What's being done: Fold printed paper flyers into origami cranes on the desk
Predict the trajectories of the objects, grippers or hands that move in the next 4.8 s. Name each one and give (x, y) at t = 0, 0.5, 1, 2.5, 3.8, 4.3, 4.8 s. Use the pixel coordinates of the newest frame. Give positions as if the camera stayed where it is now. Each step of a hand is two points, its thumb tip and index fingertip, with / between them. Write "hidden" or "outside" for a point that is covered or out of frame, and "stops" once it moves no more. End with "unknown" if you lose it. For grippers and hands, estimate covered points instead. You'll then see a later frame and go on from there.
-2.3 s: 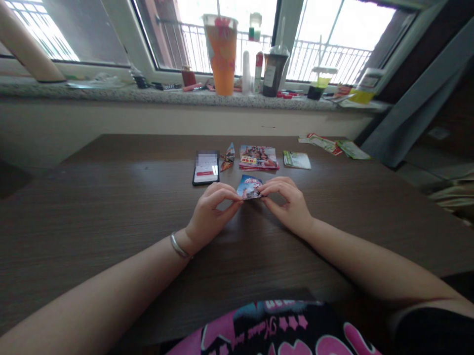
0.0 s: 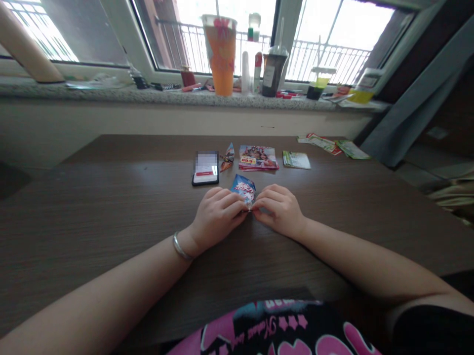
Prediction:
left hand: (247, 210)/(245, 212) (247, 211)/(244, 215) (248, 212)/(243, 215) (247, 213)/(244, 216) (231, 195)/(229, 196) (231, 194)/(229, 195) (226, 196)/(229, 192)
right hand: (253, 210)/(252, 211) (255, 207)/(253, 209) (255, 204)/(254, 207) (255, 207)/(254, 207) (263, 198)/(265, 203) (257, 205)/(258, 205) (261, 198)/(256, 183)

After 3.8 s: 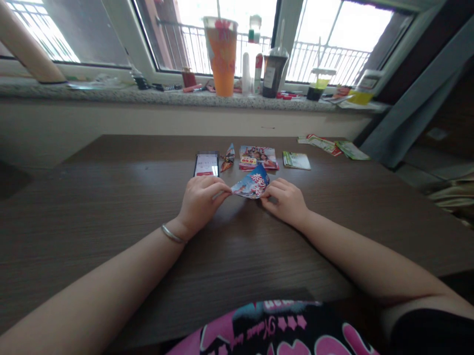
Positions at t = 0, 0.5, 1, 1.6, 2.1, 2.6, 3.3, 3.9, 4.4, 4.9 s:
blue and orange printed paper flyer: (252, 183) (249, 191) (251, 186) (249, 190) (245, 192) (246, 193) (244, 193) (246, 195) stops
left hand: (232, 193)/(229, 193) (231, 191)/(229, 193) (227, 194)/(229, 190) (234, 198)/(239, 189) (232, 198)/(227, 195) (234, 210)/(250, 208) (241, 218)/(253, 213) (244, 231)/(260, 220) (245, 232)/(260, 218) (245, 232)/(257, 212)
right hand: (263, 196)/(265, 201) (257, 202)/(258, 203) (261, 196)/(257, 181) (261, 208)/(255, 203) (259, 211)/(252, 209) (264, 206)/(259, 204) (261, 196)/(260, 198) (264, 192)/(265, 190) (263, 194)/(263, 197) (263, 198)/(261, 189)

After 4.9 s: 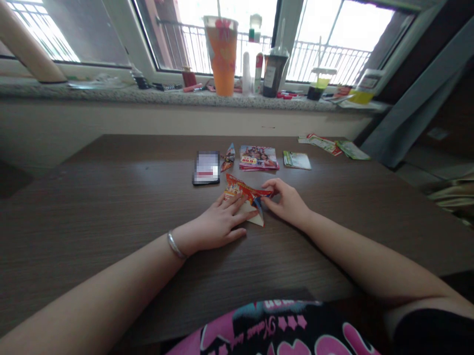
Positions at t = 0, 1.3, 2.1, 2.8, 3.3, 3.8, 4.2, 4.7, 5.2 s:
left hand: (246, 232)/(258, 212) (246, 229)/(251, 203) (245, 219)/(243, 180) (244, 209)/(245, 184) (245, 205)/(245, 192) (245, 202)/(244, 201) (246, 207)/(250, 197) (243, 201)/(243, 201) (242, 201)/(241, 202)
right hand: (264, 198)/(262, 190) (263, 200)/(268, 200) (262, 200)/(258, 192) (263, 199)/(261, 199) (259, 202)/(256, 200) (259, 204)/(255, 204) (262, 199)/(260, 201) stops

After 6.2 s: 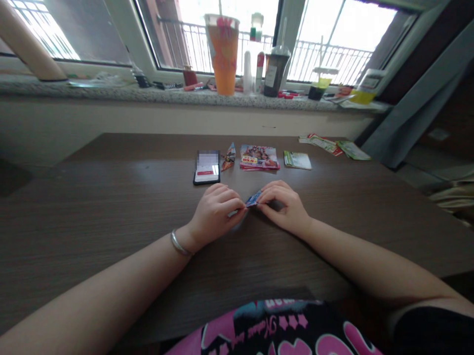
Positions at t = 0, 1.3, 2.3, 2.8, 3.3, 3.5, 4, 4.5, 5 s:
blue and orange printed paper flyer: (252, 200) (250, 199) (249, 194) (250, 193) (251, 191) (251, 189) (244, 194) (247, 193) (250, 191)
left hand: (246, 208)/(242, 211) (246, 206)/(243, 212) (246, 210)/(246, 212) (246, 208)/(245, 209) (235, 197)/(236, 195) (235, 194)/(235, 191) (233, 193)/(230, 196) (236, 202)/(237, 200) (238, 207)/(242, 202)
right hand: (260, 205)/(260, 206) (261, 203)/(260, 205) (261, 203)/(259, 206) (263, 200)/(262, 203) (266, 199)/(266, 201) (266, 198)/(265, 201) (260, 205)/(257, 205) (264, 198)/(256, 186) (262, 200)/(259, 200)

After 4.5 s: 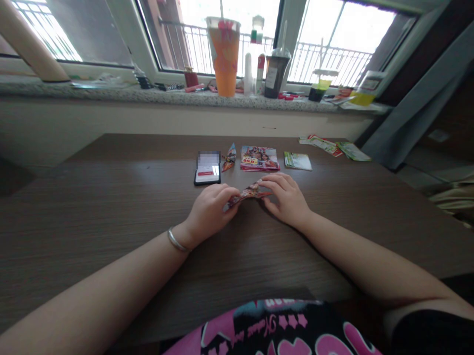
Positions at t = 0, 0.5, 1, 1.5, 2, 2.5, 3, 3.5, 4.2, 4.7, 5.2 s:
blue and orange printed paper flyer: (248, 193) (251, 191) (243, 196) (244, 200) (243, 202) (246, 201) stops
left hand: (237, 202)/(238, 200) (239, 206)/(244, 201) (228, 190)/(230, 188) (230, 198)/(234, 194) (236, 205)/(235, 200) (244, 215)/(252, 213) (244, 221)/(255, 216) (247, 229)/(257, 216) (241, 233)/(260, 222) (243, 235)/(261, 225) (245, 236)/(261, 224)
right hand: (264, 198)/(257, 186) (263, 200)/(260, 200) (262, 205)/(260, 207) (262, 205)/(260, 206) (258, 212)/(253, 208) (261, 208)/(254, 208) (262, 210)/(254, 209) (261, 207)/(257, 208) (264, 197)/(262, 194) (266, 193)/(266, 191) (266, 194)/(266, 197)

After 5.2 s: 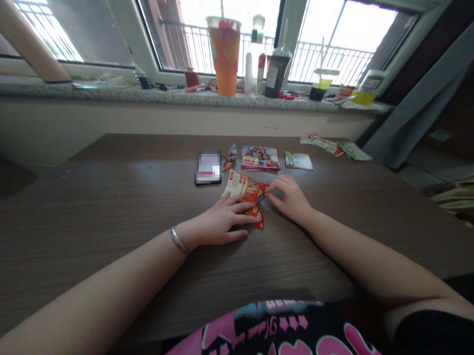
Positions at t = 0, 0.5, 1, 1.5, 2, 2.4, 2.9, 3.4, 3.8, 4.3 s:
left hand: (246, 234)/(262, 222) (247, 232)/(260, 218) (248, 216)/(256, 207) (248, 216)/(253, 206) (247, 216)/(253, 205) (247, 215)/(246, 207) (243, 210)/(248, 198) (247, 216)/(253, 186) (244, 215)/(254, 185) (245, 206)/(246, 185)
right hand: (267, 193)/(267, 195) (266, 195)/(265, 198) (266, 196)/(261, 191) (265, 196)/(266, 195) (266, 196)/(264, 190) (266, 199)/(262, 199) (264, 201)/(261, 200) (261, 198)/(257, 191) (261, 203)/(261, 206) (265, 204)/(256, 199)

